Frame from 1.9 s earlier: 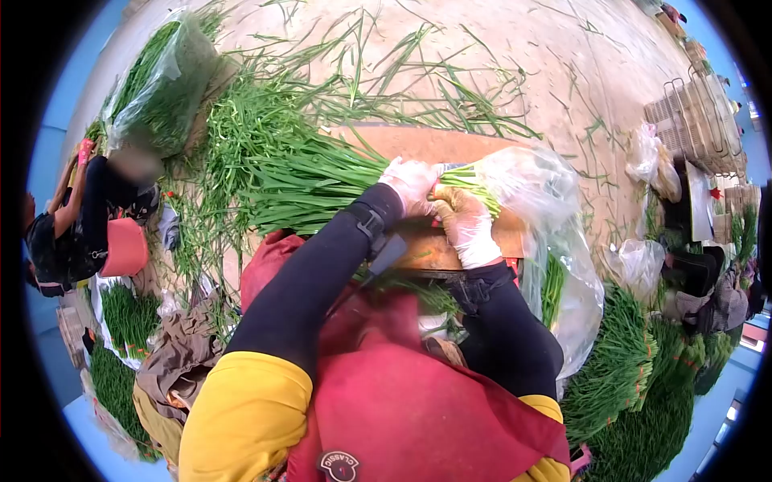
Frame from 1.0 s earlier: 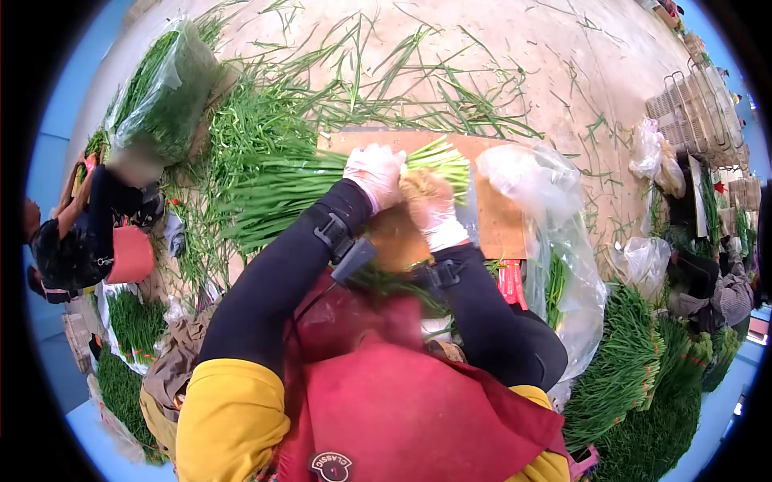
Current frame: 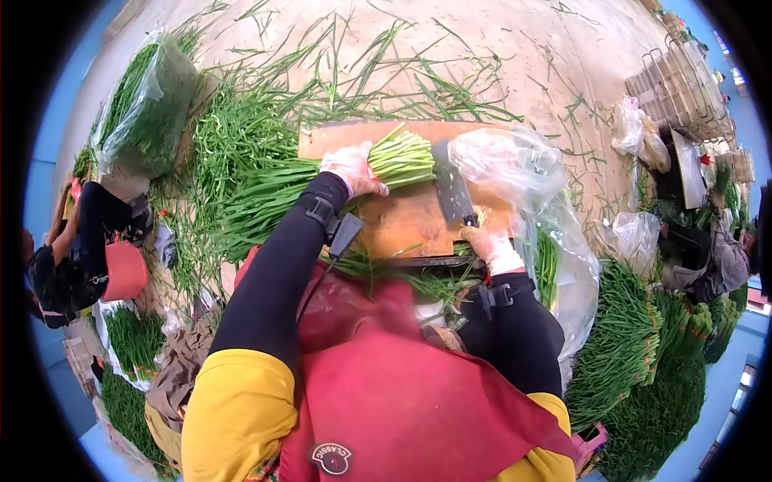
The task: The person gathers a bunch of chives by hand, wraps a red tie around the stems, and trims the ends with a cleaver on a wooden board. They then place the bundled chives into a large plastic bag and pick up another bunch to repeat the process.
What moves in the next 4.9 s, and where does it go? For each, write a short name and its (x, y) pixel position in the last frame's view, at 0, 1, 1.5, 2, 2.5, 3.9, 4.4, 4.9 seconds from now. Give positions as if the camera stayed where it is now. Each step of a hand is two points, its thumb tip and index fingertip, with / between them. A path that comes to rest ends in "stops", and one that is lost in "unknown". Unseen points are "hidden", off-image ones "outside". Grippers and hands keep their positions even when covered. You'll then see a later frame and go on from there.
bunch of green chives: (316, 183) (309, 190) (310, 191) (306, 189) stops
cleaver with black handle: (454, 190) (430, 140) (430, 140) (430, 140) (430, 140) (435, 170) (410, 166) (410, 166)
red tie: hidden (378, 198) (378, 200) (376, 194) (376, 192) (373, 187) (371, 182) hidden
right hand: (462, 227)/(462, 208) (426, 167)/(432, 146) (411, 143)/(415, 143) (413, 164)/(401, 140) (418, 140)/(410, 132) (447, 128)/(436, 123) (387, 175)/(382, 155) (373, 192)/(367, 178)

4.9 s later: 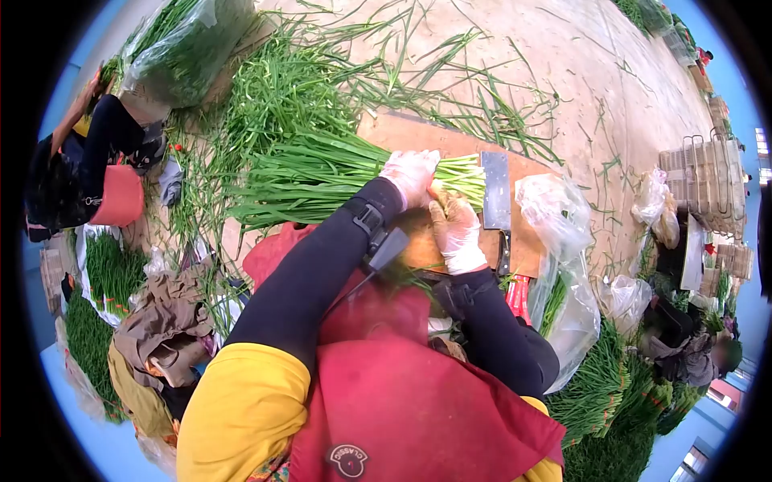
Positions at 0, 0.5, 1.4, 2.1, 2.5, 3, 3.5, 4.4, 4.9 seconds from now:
bunch of green chives: (358, 177) (355, 179) (352, 175) (341, 177) (351, 175) stops
left hand: (430, 194)/(434, 160) (424, 206)/(432, 149) (433, 181)/(431, 159) (427, 189)/(432, 170) (426, 185)/(429, 174) (430, 179)/(430, 173) (431, 163)/(429, 162) (432, 162)/(428, 160) (442, 176)/(441, 169)
right hand: (436, 202)/(434, 187) (437, 194)/(434, 185) (431, 191)/(427, 179) (438, 192)/(433, 180) (441, 190)/(434, 184) (438, 186)/(436, 179) (433, 188)/(430, 183) (426, 193)/(426, 196) (423, 202)/(421, 199)

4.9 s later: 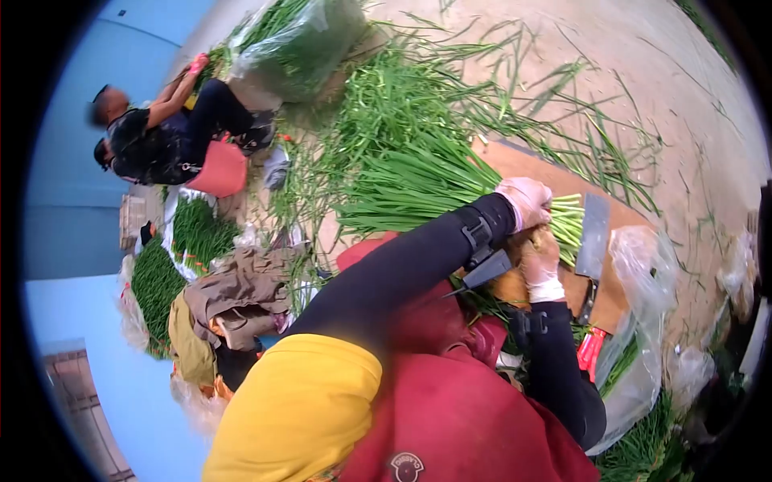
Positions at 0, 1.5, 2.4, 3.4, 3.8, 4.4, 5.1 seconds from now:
bunch of green chives: (456, 193) (459, 195) (458, 191) (472, 209) (472, 209) (464, 208) (478, 202)
red tie: hidden (537, 218) (529, 232) (529, 225) stops
left hand: (543, 213)/(543, 206) (526, 227)/(527, 222) (530, 222)/(534, 210) (492, 167)/(494, 163) (484, 170)/(488, 166) (496, 228)/(516, 169) (522, 249)/(550, 178)
right hand: (521, 236)/(519, 233) (542, 205)/(547, 199) (542, 225)/(542, 211) (509, 248)/(510, 253) (508, 237)/(500, 247) (505, 364)/(503, 374) (584, 291)/(602, 276)

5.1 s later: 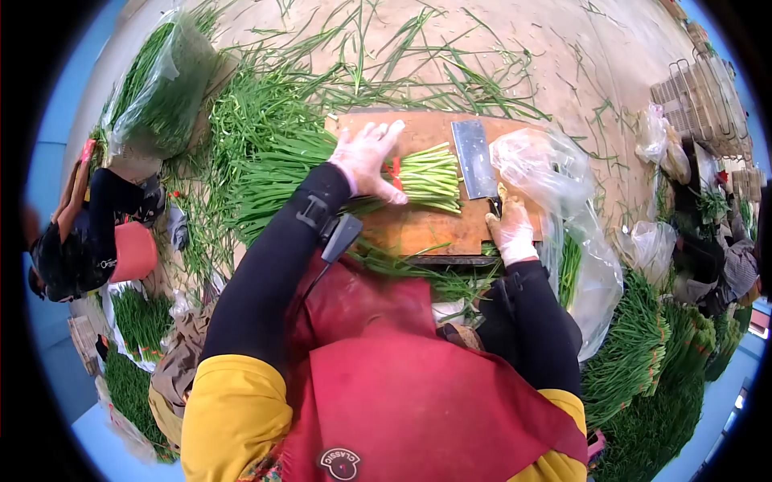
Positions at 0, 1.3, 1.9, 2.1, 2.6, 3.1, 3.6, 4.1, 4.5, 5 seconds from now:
bunch of green chives: (344, 175) (350, 182) (348, 184) (345, 185) (336, 172) (340, 197) (348, 190) (325, 145) (227, 112) (235, 330)
cleaver with black handle: (478, 169) (470, 203) (448, 170) (446, 158) (450, 174) (464, 174) (441, 169) (477, 158) (441, 207) (444, 247)
red tie: (396, 175) (386, 170) (385, 174) (382, 172) (391, 176) (384, 192) (383, 185) (325, 146) (194, 83) (155, 327)
left hand: (398, 198)/(399, 122) (438, 202)/(430, 170) (440, 197)/(431, 169) (437, 188)/(429, 162) (398, 198)/(393, 125) (379, 207)/(388, 184) (379, 192)/(392, 180) (331, 160)/(343, 110) (188, 104)/(183, 65) (193, 440)/(84, 232)
right hand: (489, 213)/(502, 192) (471, 246)/(475, 230) (447, 207)/(453, 206) (448, 198)/(454, 195) (454, 214)/(460, 211) (472, 216)/(473, 211) (446, 209)/(450, 206) (496, 175)/(498, 165) (464, 245)/(463, 224) outside

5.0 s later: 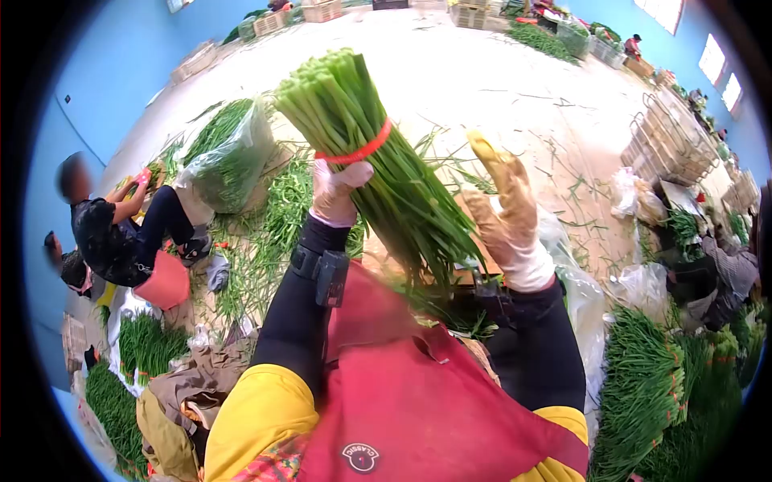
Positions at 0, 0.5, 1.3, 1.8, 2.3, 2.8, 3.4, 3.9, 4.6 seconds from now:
bunch of green chives: (376, 169) (388, 235) (352, 234) (346, 238) (327, 229) (334, 231) (321, 212) (302, 193) (400, 211)
red tie: (358, 152) (378, 217) (335, 211) (331, 218) (283, 191) (312, 199) (297, 179) (266, 161) (398, 149)
left hand: (367, 162)/(360, 120) (397, 233)/(378, 175) (350, 221)/(329, 181) (339, 232)/(326, 184) (279, 208)/(293, 173) (307, 214)/(313, 172) (305, 187)/(298, 154) (275, 165)/(265, 137) (376, 223)/(395, 160)
right hand: (466, 185)/(480, 142) (432, 215)/(422, 213) (441, 348)/(423, 317) (410, 262)/(415, 259) (461, 339)/(456, 327) (388, 245)/(381, 229) (369, 255)/(361, 234) (415, 310)/(405, 275) (435, 263)/(424, 225)

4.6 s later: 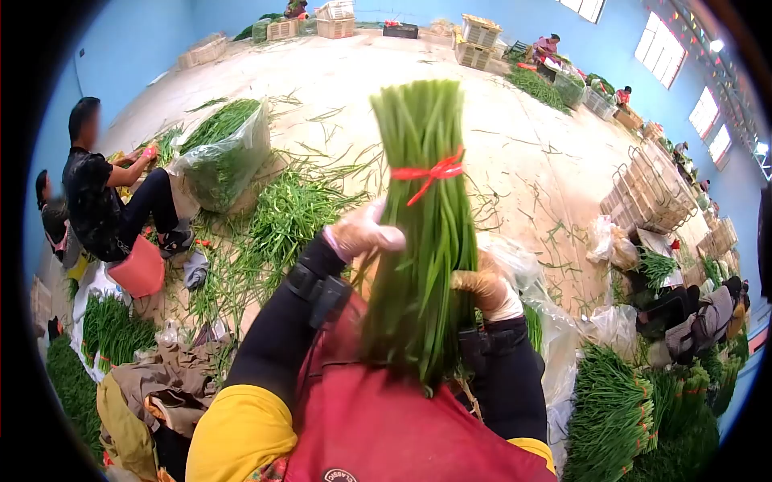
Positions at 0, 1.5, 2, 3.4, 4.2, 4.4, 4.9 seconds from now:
bunch of green chives: (422, 229) (377, 173) (515, 217) outside hidden hidden hidden
red tie: (428, 174) (353, 107) (519, 210) outside hidden hidden hidden
left hand: (404, 236)/(419, 184) (376, 151)/(361, 130) (524, 256)/(506, 196) (459, 298)/(467, 280) (435, 316)/(437, 306) (427, 322)/(430, 313) (430, 318)/(429, 313)
right hand: (450, 278)/(438, 245) (443, 360)/(434, 341) (482, 299)/(527, 220) outside (550, 323)/(548, 316) (545, 322)/(542, 315) (538, 320)/(533, 314)

